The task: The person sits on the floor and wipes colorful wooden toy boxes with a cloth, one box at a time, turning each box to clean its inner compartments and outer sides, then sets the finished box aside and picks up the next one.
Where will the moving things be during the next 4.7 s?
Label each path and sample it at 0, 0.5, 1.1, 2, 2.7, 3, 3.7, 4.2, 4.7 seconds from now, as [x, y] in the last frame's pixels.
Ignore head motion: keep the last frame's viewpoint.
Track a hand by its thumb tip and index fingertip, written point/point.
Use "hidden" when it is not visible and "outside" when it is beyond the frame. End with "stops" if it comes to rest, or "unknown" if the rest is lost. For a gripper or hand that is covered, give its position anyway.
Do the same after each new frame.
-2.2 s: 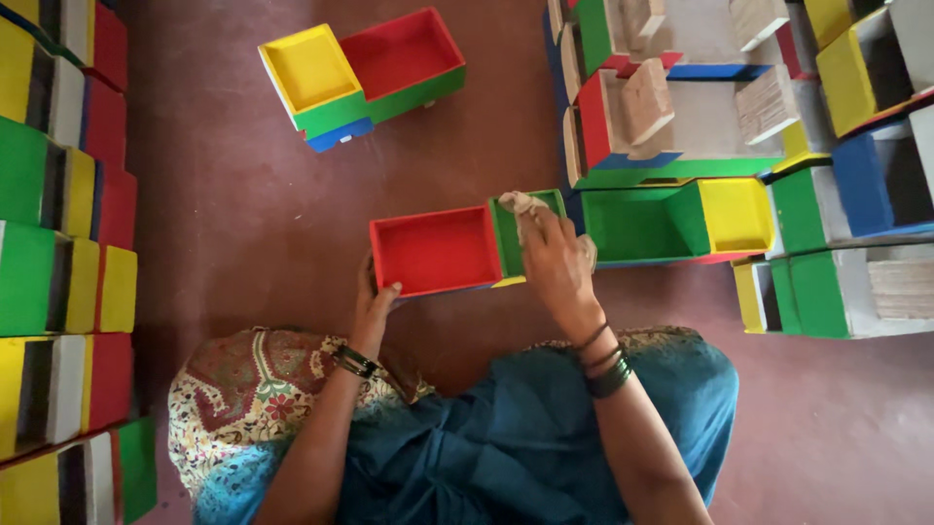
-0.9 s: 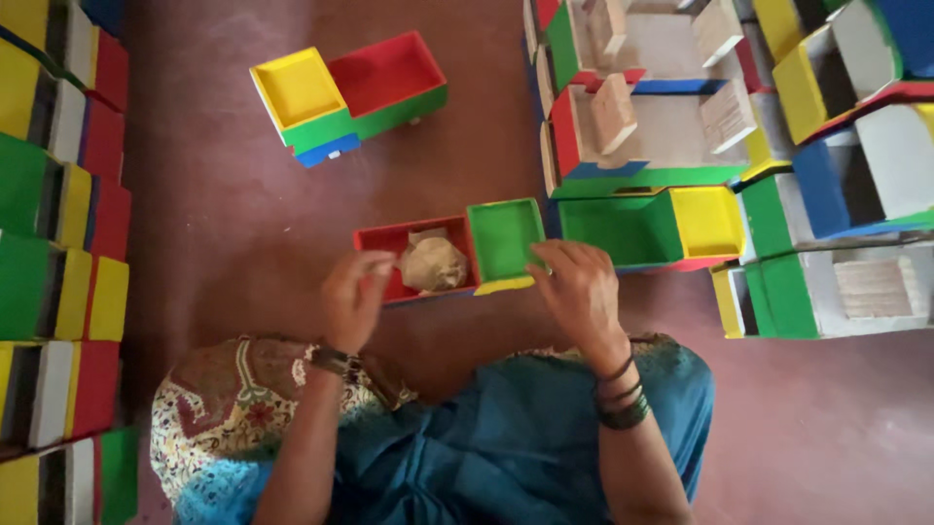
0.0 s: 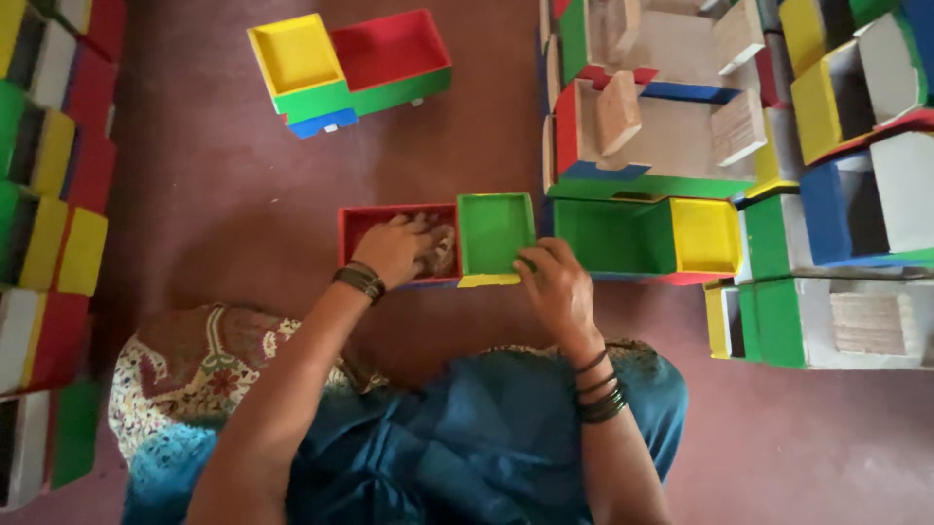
wooden toy truck with red bed and green-topped cab: [442, 242] [450, 240] [452, 240] [447, 240] [449, 243] [448, 241] [451, 238] [459, 236] [460, 236]
beige wiping cloth: [435, 245] [409, 242] [452, 240] [418, 244] [451, 235] [450, 257] [447, 295] [468, 286] [457, 321]
left hand: [420, 257]/[441, 231] [407, 232]/[392, 236] [435, 253]/[450, 228] [397, 251]/[398, 243] [444, 251]/[445, 215] [437, 260]/[453, 250] [424, 320]/[436, 297] [468, 319]/[483, 301] [456, 323]/[450, 330]
right hand: [519, 264]/[524, 252] [529, 261]/[532, 250] [533, 259]/[535, 248] [528, 261]/[530, 252] [532, 263]/[532, 253] [531, 259]/[530, 248] [533, 255]/[533, 243] [544, 251]/[541, 237] [543, 251]/[541, 237]

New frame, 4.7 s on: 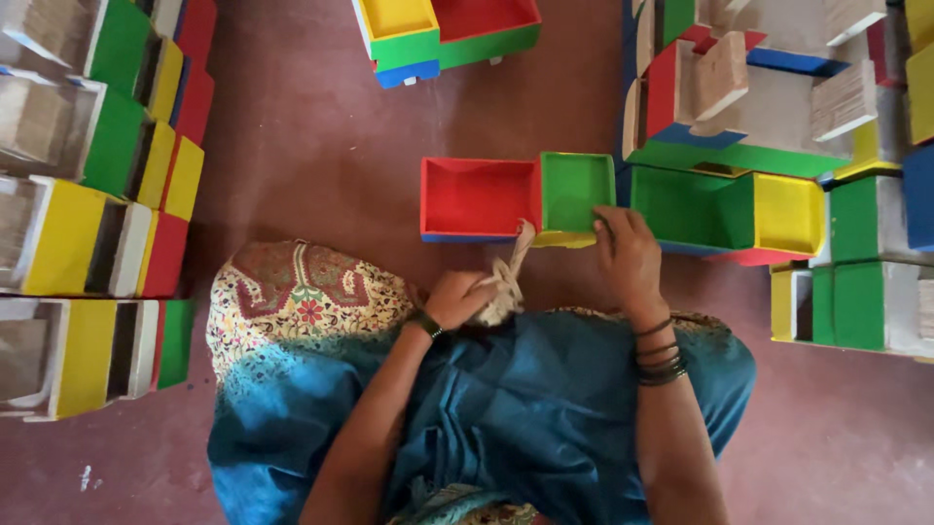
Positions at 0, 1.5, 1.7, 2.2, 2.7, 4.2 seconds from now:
wooden toy truck with red bed and green-topped cab: [520, 200] [505, 200] [507, 200] [505, 202] [505, 202] [486, 208]
beige wiping cloth: [501, 287] [409, 156] [496, 147] [612, 156] [664, 200] [593, 259]
left hand: [500, 289]/[492, 296] [467, 141]/[455, 140] [519, 145]/[512, 147] [644, 127]/[645, 119] [538, 192]/[527, 175] [469, 251]/[480, 247]
right hand: [599, 223]/[598, 209] [586, 226]/[585, 212] [584, 226]/[583, 212] [595, 215]/[659, 176] [650, 208]/[686, 183] [597, 248]/[597, 230]

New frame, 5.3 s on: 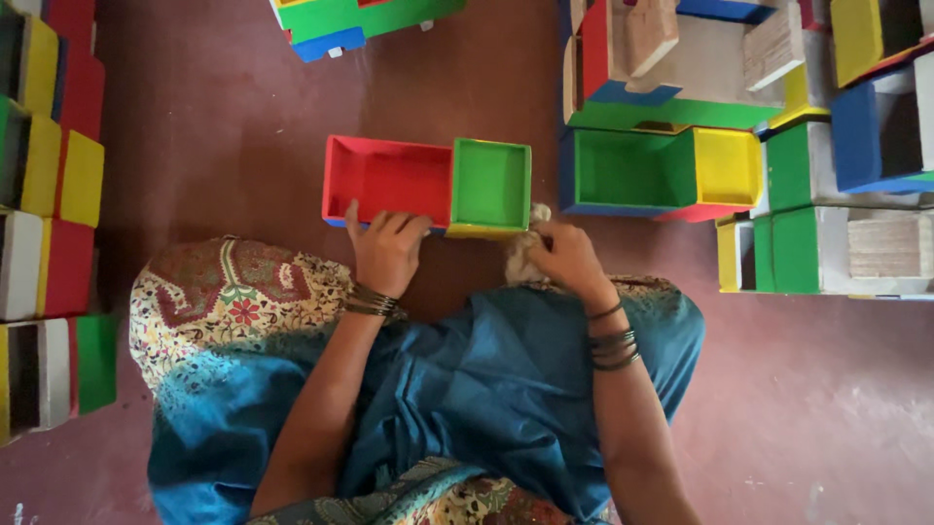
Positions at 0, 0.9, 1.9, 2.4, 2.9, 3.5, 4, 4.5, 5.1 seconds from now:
wooden toy truck with red bed and green-topped cab: [429, 185] [432, 184] [455, 196] [455, 196] [440, 197] [453, 194] [472, 191] stops
beige wiping cloth: [525, 252] [519, 258] [482, 285] [519, 196] [513, 177] [482, 207] [452, 191] [422, 182] [444, 201]
left hand: [419, 228]/[426, 222] [424, 227]/[427, 221] [312, 181]/[329, 174] [364, 191]/[359, 181] [371, 198]/[361, 181] [394, 191]/[370, 167] [385, 170]/[385, 158] stops
right hand: [533, 248]/[536, 240] [525, 240]/[521, 231] [510, 303]/[501, 277] [525, 228]/[532, 191] [502, 208]/[511, 177] [502, 235]/[497, 179] [454, 206]/[457, 185] [424, 201]/[421, 190] [446, 208]/[444, 188]

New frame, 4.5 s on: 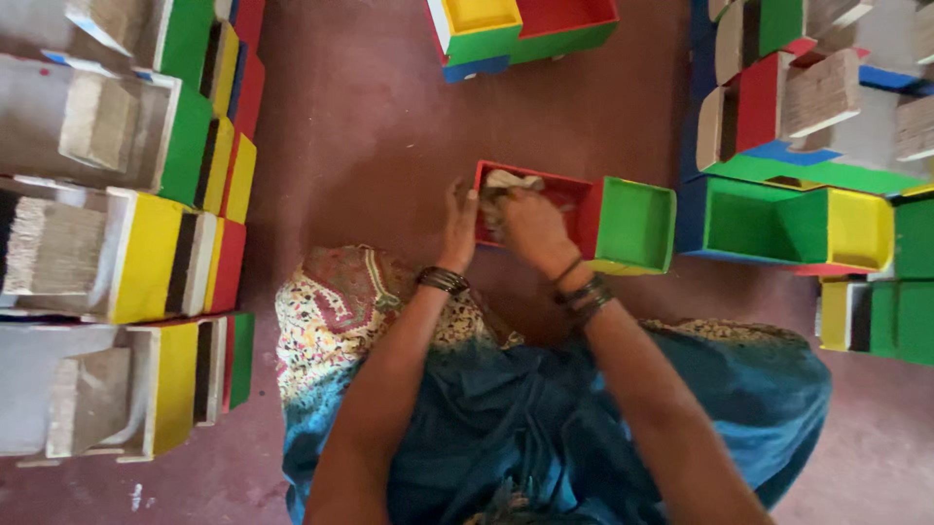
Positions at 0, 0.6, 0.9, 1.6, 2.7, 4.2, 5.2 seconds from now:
wooden toy truck with red bed and green-topped cab: [576, 216] [581, 217] [577, 217] [565, 217] [565, 188] [524, 266] [515, 253]
beige wiping cloth: [505, 197] [522, 217] [498, 206] [665, 196] [649, 260] [712, 266] [601, 290]
left hand: [472, 184]/[461, 165] [476, 183]/[462, 164] [469, 181]/[457, 164] [471, 185]/[446, 169] [433, 315]/[391, 207] [463, 237]/[529, 220] [455, 237]/[500, 218]
right hand: [505, 216]/[502, 204] [524, 224]/[522, 204] [513, 213]/[506, 179] [711, 214]/[710, 182] [657, 261]/[649, 241] [707, 270]/[729, 255] [605, 360]/[584, 327]

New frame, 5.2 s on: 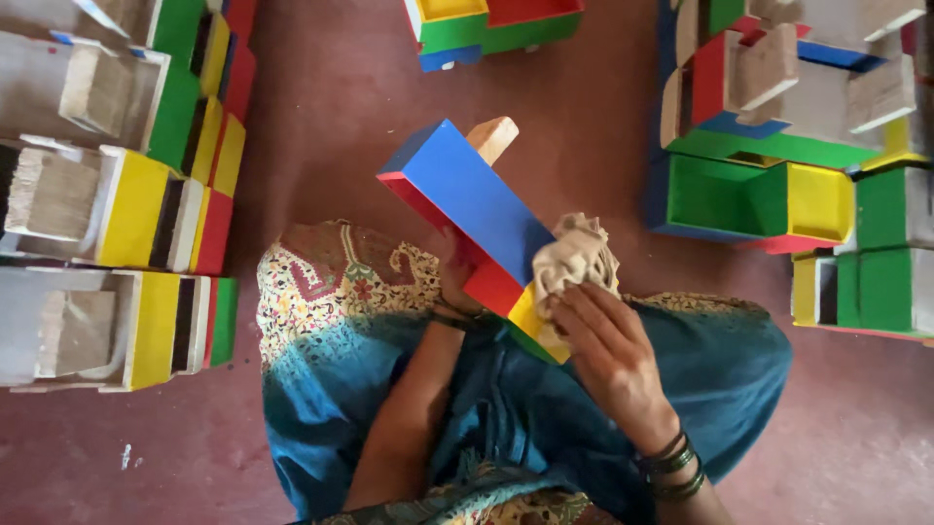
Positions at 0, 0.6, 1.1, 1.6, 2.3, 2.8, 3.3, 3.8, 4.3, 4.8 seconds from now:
wooden toy truck with red bed and green-topped cab: [493, 233] [460, 237] [484, 232] [474, 228] [420, 220] [436, 221] [499, 186] [454, 223] [444, 218] [443, 212]
beige wiping cloth: [575, 267] [560, 293] [638, 269] [553, 290] [537, 305] [567, 267] [564, 290] [562, 308] [601, 254] [537, 257]
left hand: [445, 229]/[489, 211] [427, 225]/[465, 212] [431, 227]/[475, 207] [424, 227]/[466, 206] [407, 223]/[455, 209] [406, 230]/[470, 210] [398, 249]/[456, 226] [391, 252]/[432, 206] [397, 241]/[431, 201] [398, 232]/[434, 201]
right hand: [580, 336]/[558, 302] [549, 341]/[537, 300] [658, 276]/[663, 224] [569, 305]/[555, 277] [540, 335]/[549, 270] [567, 278]/[592, 226] [570, 294]/[600, 256] [562, 291]/[568, 256] [630, 256]/[626, 213] [521, 295]/[505, 272]

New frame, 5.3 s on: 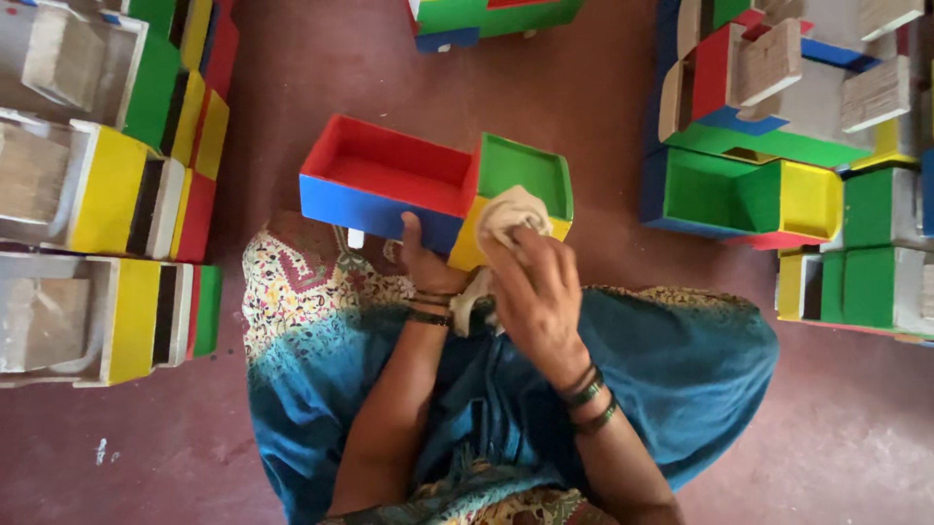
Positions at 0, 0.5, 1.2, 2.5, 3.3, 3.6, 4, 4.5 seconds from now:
wooden toy truck with red bed and green-topped cab: [438, 197] [419, 193] [431, 226] [467, 232] [506, 230] [481, 214] [472, 215] [480, 221]
beige wiping cloth: [506, 233] [523, 310] [561, 249] [574, 252] [613, 239] [664, 253] [554, 266] [583, 251]
left hand: [402, 216]/[451, 190] [374, 229]/[409, 189] [354, 247]/[398, 201] [397, 235]/[435, 199] [428, 226]/[488, 197] [419, 236]/[462, 203] [415, 243]/[450, 204] [435, 250]/[470, 210]
right hand: [503, 273]/[490, 240] [551, 311]/[545, 307] [579, 241]/[577, 224] [551, 279]/[566, 260] [609, 233]/[592, 224] [709, 264]/[692, 223] [536, 297]/[539, 274] [574, 252]/[583, 248]

